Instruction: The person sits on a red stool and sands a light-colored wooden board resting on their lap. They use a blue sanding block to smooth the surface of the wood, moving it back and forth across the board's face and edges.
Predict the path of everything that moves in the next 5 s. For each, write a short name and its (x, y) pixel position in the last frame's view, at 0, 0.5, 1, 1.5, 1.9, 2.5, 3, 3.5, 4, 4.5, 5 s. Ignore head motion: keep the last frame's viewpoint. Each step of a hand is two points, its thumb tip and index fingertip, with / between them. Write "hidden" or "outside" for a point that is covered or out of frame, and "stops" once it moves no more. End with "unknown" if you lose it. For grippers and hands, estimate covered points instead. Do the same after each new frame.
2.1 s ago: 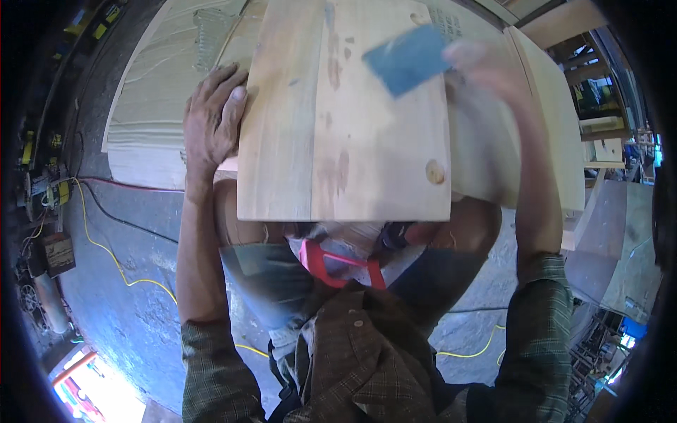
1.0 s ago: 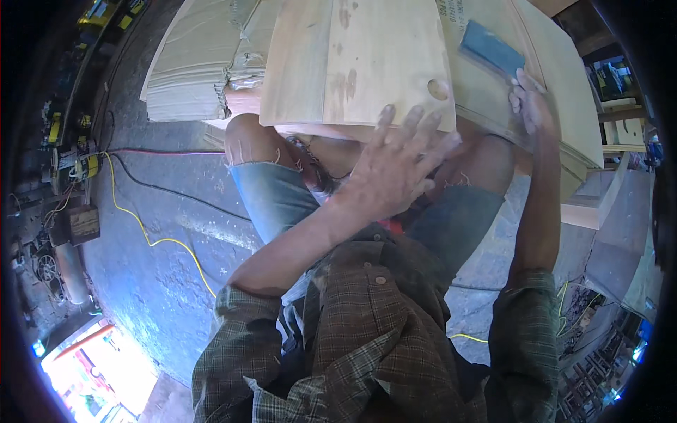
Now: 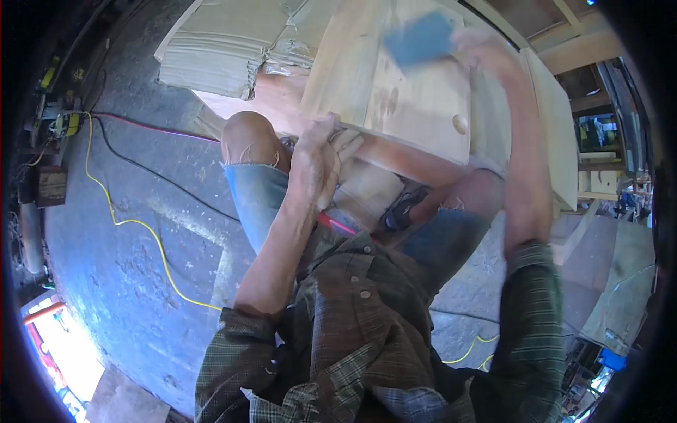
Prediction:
blue sanding block: (420, 41) (400, 17) (387, 41) (513, 61) (503, 78) (504, 82) stops
left hand: (323, 116)/(338, 113) (366, 113)/(375, 110) (360, 113)/(370, 109) (384, 159)/(384, 142) (390, 45)/(371, 14) (412, 58)/(407, 28) (467, 100)/(472, 78) (464, 112)/(472, 94) (466, 78)/(465, 59) (397, 43)/(389, 22) (394, 17)/(388, 2)
right hand: (474, 40)/(460, 34) (430, 27)/(436, 32) (430, 25)/(432, 31) (526, 79)/(521, 88) (514, 98)/(507, 102) (515, 101)/(507, 107) (514, 102)/(505, 110) (515, 101)/(506, 108) (514, 102)/(507, 106) (515, 103)/(507, 112) (517, 105)/(509, 115)

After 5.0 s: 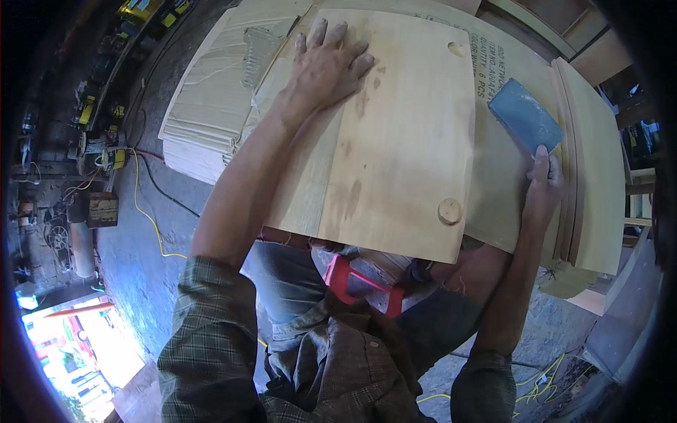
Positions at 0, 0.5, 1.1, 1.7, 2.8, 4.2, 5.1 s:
light wooden board: (381, 122) (381, 122) (381, 122) (376, 117) (366, 119) stops
blue sanding block: (525, 118) (526, 115) (560, 159) (418, 100) (424, 65) (402, 62) (408, 70)
left hand: (368, 60)/(362, 38) (375, 58)/(365, 37) (370, 73)/(363, 48) (364, 64)/(363, 38) (360, 65)/(345, 35) (331, 60)/(334, 42) (332, 59)/(331, 36)
right hand: (541, 147)/(533, 158) (544, 147)/(535, 155) (587, 175)/(584, 170) (390, 60)/(416, 51) (385, 35)/(413, 40) (377, 33)/(408, 33) (374, 45)/(409, 40)

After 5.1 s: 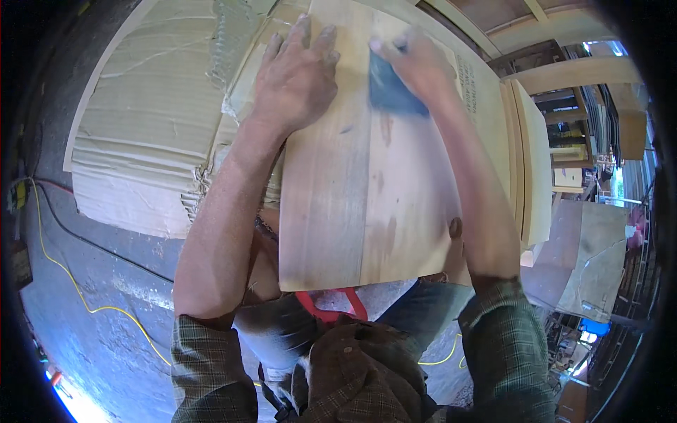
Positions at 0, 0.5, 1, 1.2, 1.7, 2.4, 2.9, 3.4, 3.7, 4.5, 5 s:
light wooden board: (370, 135) (362, 133) (365, 131) (366, 138) (372, 137) (377, 137) (384, 141) (384, 141) (383, 154) (382, 179) (382, 179)
blue sanding block: (395, 80) (379, 58) (390, 79) (399, 94) (458, 85) (428, 91) (427, 92) (432, 103) (391, 71) (598, 166) (537, 149)
left hand: (327, 57)/(326, 27) (328, 59)/(323, 29) (328, 57)/(325, 28) (323, 63)/(324, 34) (343, 60)/(338, 32) (358, 63)/(359, 39) (373, 56)/(366, 32) (370, 195)/(372, 172) (333, 288)/(338, 261) (327, 299)/(338, 292) (356, 313)/(358, 303)
right hand: (368, 48)/(399, 48) (365, 26)/(394, 32) (369, 44)/(399, 40) (371, 53)/(399, 53) (481, 71)/(477, 63) (459, 76)/(464, 63) (455, 76)/(457, 63) (460, 79)/(453, 72) (451, 47)/(445, 44) (446, 181)/(431, 166) (495, 157)/(489, 144)

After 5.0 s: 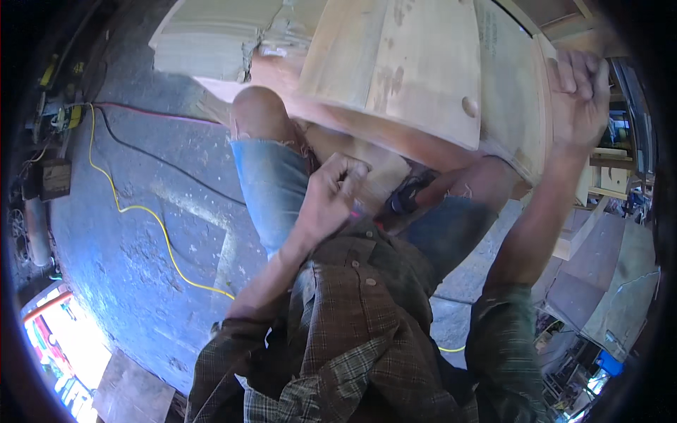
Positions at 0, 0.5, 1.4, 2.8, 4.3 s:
light wooden board: (398, 53) (405, 41) (353, 6) (413, 52) (420, 55)
blue sanding block: (552, 64) (520, 75) (509, 79) (529, 88) (519, 103)
left hand: (369, 179)/(373, 171) (395, 110)/(419, 81) (282, 24)/(290, 19) (376, 105)/(393, 123) (417, 153)/(448, 129)
right hand: (514, 70)/(510, 64) (533, 95)/(526, 103) (521, 98)/(512, 103) (533, 111)/(526, 114) (523, 133)/(527, 130)

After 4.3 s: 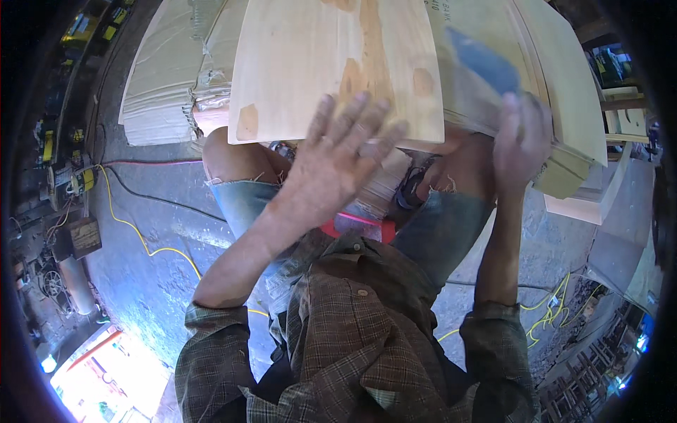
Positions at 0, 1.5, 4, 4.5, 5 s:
blue sanding block: (484, 63) (388, 61) hidden outside outside
left hand: (371, 162)/(396, 126) outside unknown
right hand: (500, 99)/(506, 94) (373, 79)/(372, 54) (354, 5)/outside (331, 0)/outside outside

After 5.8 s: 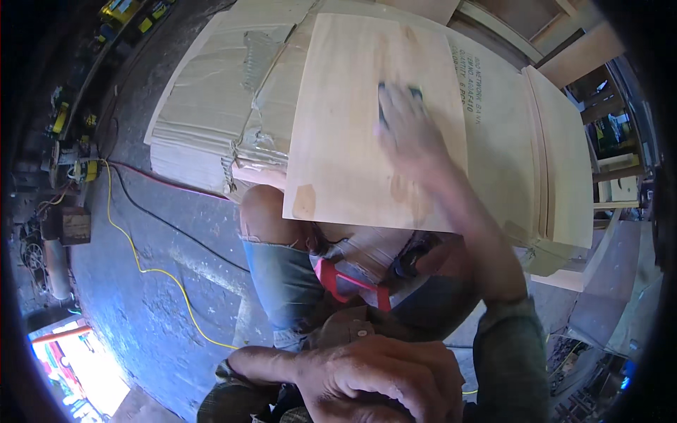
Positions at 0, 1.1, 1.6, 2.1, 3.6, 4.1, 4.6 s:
light wooden board: (372, 111) (381, 121) (388, 123) (386, 118) (399, 127) (390, 127) (396, 124)
blue sanding block: (400, 106) (385, 83) (388, 48) (390, 53) (401, 71) (392, 77) (397, 114)
left hand: outside (317, 45)/(308, 43) (333, 50)/(327, 41) (331, 47)/(327, 38) (341, 49)/(334, 36) stops
right hand: (377, 131)/(382, 93) (370, 102)/(368, 79) (376, 58)/(378, 46) (377, 62)/(379, 44) (384, 83)/(388, 67) (377, 83)/(382, 71) (382, 121)/(382, 101)

